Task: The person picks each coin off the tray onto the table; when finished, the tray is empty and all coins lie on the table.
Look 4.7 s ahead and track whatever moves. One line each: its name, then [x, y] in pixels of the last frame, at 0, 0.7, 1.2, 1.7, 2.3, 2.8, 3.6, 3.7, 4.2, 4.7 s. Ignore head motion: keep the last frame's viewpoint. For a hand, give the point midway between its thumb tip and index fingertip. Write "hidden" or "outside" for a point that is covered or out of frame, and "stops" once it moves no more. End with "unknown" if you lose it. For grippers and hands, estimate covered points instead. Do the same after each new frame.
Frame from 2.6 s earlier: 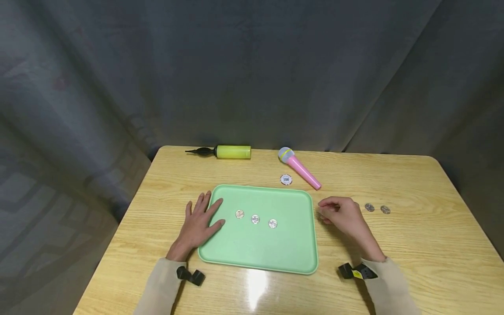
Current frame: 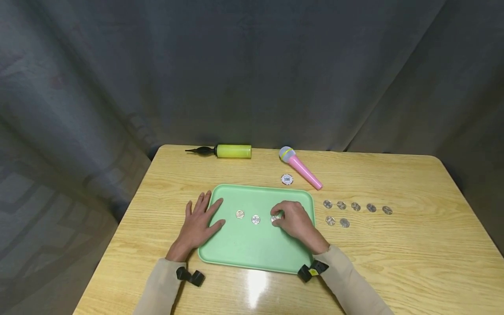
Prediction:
silver coin: [276, 219] [276, 220] [275, 219] [283, 216] [308, 214] [334, 215] [361, 220] [362, 220] [362, 224] [361, 225]
right hand: [274, 222] [275, 223] [277, 219] [286, 215] [313, 212] [341, 213] [370, 218] [371, 219] [372, 224] [371, 225]

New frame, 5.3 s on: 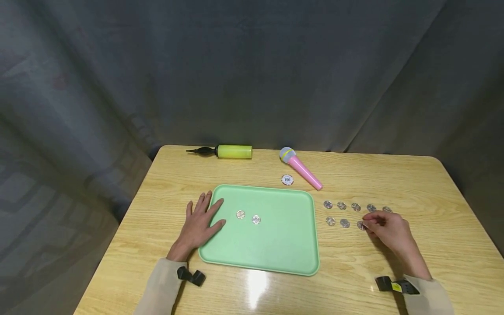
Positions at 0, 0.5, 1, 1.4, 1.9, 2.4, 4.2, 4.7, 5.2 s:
silver coin: [256, 220] [256, 220] [256, 220] [256, 220] [256, 220] [256, 220] [258, 216] [262, 216] [266, 214]
right hand: [371, 224] [361, 216] [329, 211] [303, 209] [278, 212] [261, 218] [257, 220] [262, 217] [268, 214]

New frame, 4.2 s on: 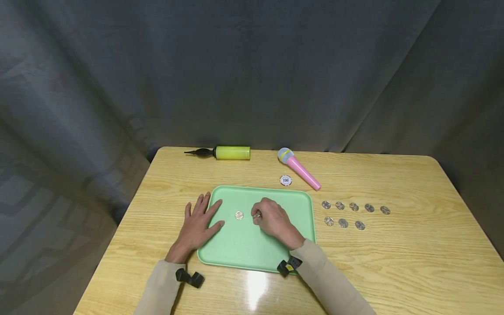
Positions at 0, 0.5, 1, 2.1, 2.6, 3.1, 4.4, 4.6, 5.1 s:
silver coin: [257, 217] [260, 216] [265, 215] [300, 209] [323, 212] [352, 214] [377, 226] stops
right hand: [256, 221] [261, 217] [267, 214] [304, 207] [329, 209] [360, 212] [390, 225] stops

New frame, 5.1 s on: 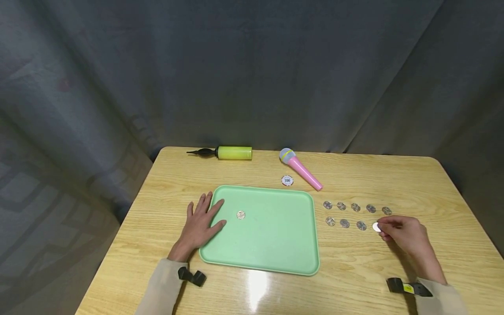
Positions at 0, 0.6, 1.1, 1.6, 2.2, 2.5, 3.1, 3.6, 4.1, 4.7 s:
right hand: [387, 227] [385, 221] [356, 216] [313, 213] [273, 215] [263, 213] [245, 213] [237, 215] [240, 215] [242, 215]

